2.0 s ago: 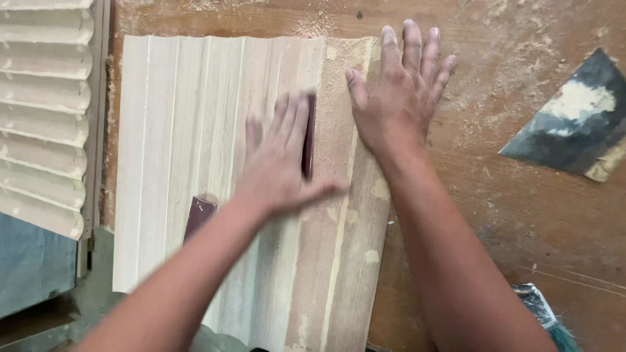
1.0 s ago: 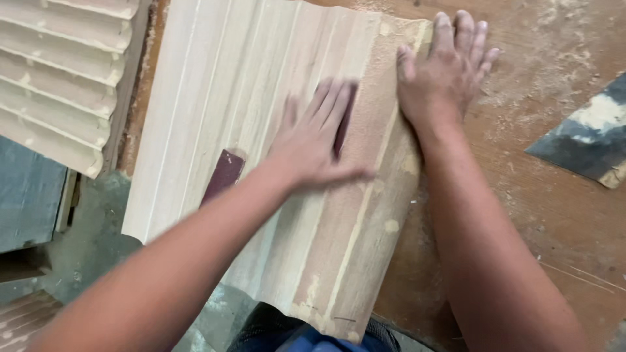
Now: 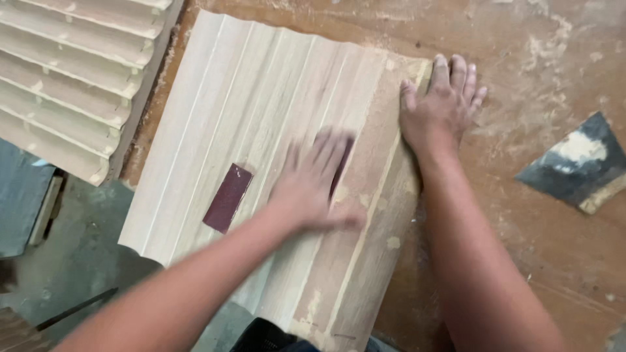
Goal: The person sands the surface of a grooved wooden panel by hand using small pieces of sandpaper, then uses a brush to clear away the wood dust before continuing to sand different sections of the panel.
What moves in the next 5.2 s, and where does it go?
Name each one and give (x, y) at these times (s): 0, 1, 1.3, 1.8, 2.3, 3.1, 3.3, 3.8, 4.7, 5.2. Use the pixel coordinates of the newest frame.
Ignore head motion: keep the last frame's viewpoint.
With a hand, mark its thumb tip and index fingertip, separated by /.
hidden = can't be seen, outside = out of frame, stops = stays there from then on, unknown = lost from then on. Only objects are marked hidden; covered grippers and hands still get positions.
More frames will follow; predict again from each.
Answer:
maroon sandpaper piece with rounded corners: (333, 164) (313, 226) (338, 168) (344, 146) (351, 122) (334, 144) (364, 49) (363, 34) (359, 56) (361, 69)
left hand: (371, 223)/(345, 136) (303, 57)/(288, 11) (310, 59)/(300, 24) (309, 57)/(299, 25) (312, 54)/(304, 24) (313, 62)/(299, 23) (316, 60)/(303, 26) (321, 57)/(304, 19) stops
right hand: (406, 84)/(439, 57) (312, 231)/(328, 200) (334, 168)/(348, 140) (341, 149)/(353, 118) (349, 128)/(357, 94) (331, 151)/(343, 120) (360, 53)/(369, 20) (357, 35)/(372, 6) (353, 57)/(368, 26) (359, 83)/(366, 36)

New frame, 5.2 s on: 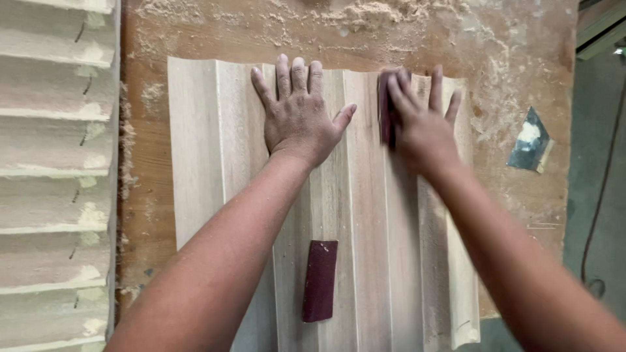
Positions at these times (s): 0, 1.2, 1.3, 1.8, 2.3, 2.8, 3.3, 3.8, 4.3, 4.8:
maroon sandpaper piece with rounded corners: (392, 108) (402, 203) (403, 164) (403, 147) (401, 140) (399, 156) (407, 192) (405, 164) (402, 163) (406, 99)
right hand: (395, 121)/(391, 75) (396, 216)/(400, 178) (397, 173)/(401, 135) (400, 156)/(399, 113) (397, 149)/(398, 108) (393, 164)/(394, 128) (397, 201)/(396, 165) (395, 174)/(394, 135) (392, 172)/(393, 131) (401, 114)/(392, 74)

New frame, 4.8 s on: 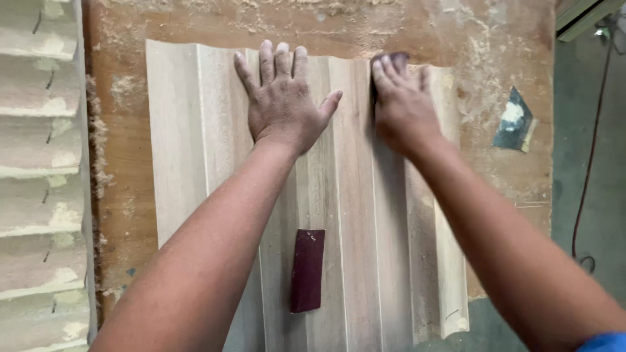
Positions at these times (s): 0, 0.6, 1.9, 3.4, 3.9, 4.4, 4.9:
maroon sandpaper piece with rounded corners: (389, 83) (388, 110) (391, 162) (387, 77) (385, 92) (389, 144) (397, 299)
right hand: (384, 99)/(374, 59) (342, 126)/(377, 83) (347, 198)/(379, 135) (335, 106)/(375, 55) (339, 117)/(373, 67) (349, 171)/(382, 116) (349, 343)/(385, 280)

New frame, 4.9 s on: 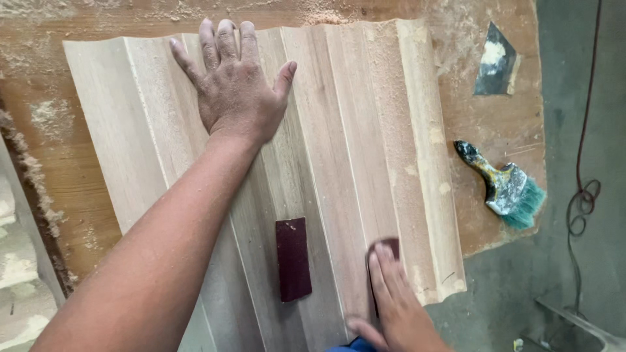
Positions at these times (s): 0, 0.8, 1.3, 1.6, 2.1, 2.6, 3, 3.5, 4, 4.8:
maroon sandpaper piece with rounded corners: (386, 274) (389, 91) (373, 126) (379, 171) (379, 155) (384, 150) (353, 78) (358, 80) (366, 99) (361, 54)
left hand: (294, 63)/(244, 23) (365, 134)/(329, 87) (379, 156)/(373, 104) (457, 204)/(377, 155) (455, 197)/(376, 145) (458, 187)/(382, 131) (425, 121)/(359, 51) (431, 122)/(366, 51) (436, 138)/(372, 74) (438, 90)/(363, 26)
right hand: (346, 323)/(371, 257) (412, 97)/(415, 75) (405, 33)/(403, 20) (372, 17)/outside (377, 16)/outside (384, 14)/outside (381, 18)/outside (381, 19)/outside (381, 15)/outside (386, 11)/outside

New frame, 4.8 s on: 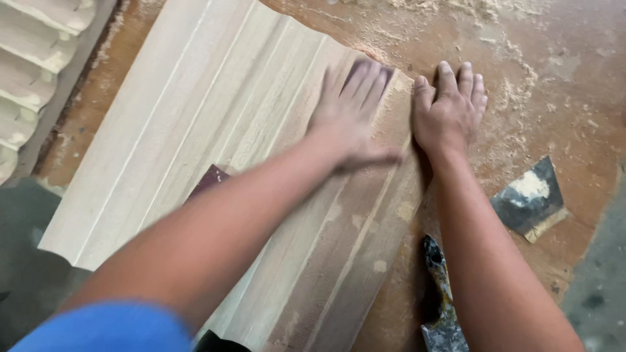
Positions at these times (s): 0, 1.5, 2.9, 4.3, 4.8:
maroon sandpaper piece with rounded corners: (364, 86) (350, 115) (313, 203) (337, 151) (338, 147)
left hand: (413, 158)/(385, 70) (397, 186)/(369, 100) (355, 282)/(327, 191) (381, 230)/(356, 135) (382, 228)/(361, 133)

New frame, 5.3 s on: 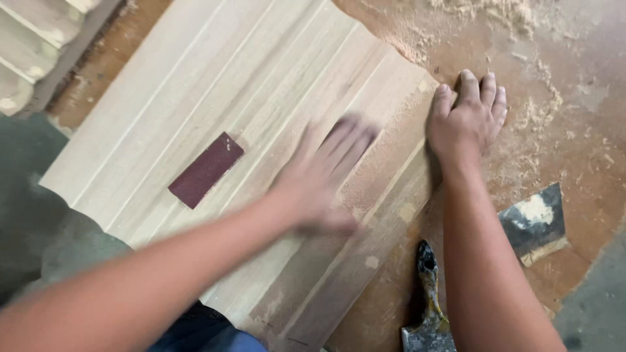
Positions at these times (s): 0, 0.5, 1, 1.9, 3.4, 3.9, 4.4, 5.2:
maroon sandpaper piece with rounded corners: (344, 145) (373, 105) (389, 80) (153, 278) (76, 237) (115, 227) (95, 214) (25, 216)
paintbrush with teal bristles: (430, 321) (430, 321) (430, 321) outside (300, 163) (318, 125) (274, 164) (155, 294)
left hand: (372, 230)/(375, 129) (408, 190)/(396, 95) (435, 159)/(413, 67) (131, 276)/(154, 254) (74, 191)/(52, 224) (107, 205)/(110, 206) (91, 190)/(95, 195) (30, 192)/(28, 197)
right hand: (445, 87)/(462, 71) (448, 89)/(459, 74) (445, 83)/(465, 69) (393, 328)/(434, 342) (341, 178)/(342, 149) (341, 141)/(351, 122) (305, 189)/(312, 163) (216, 289)/(247, 260)

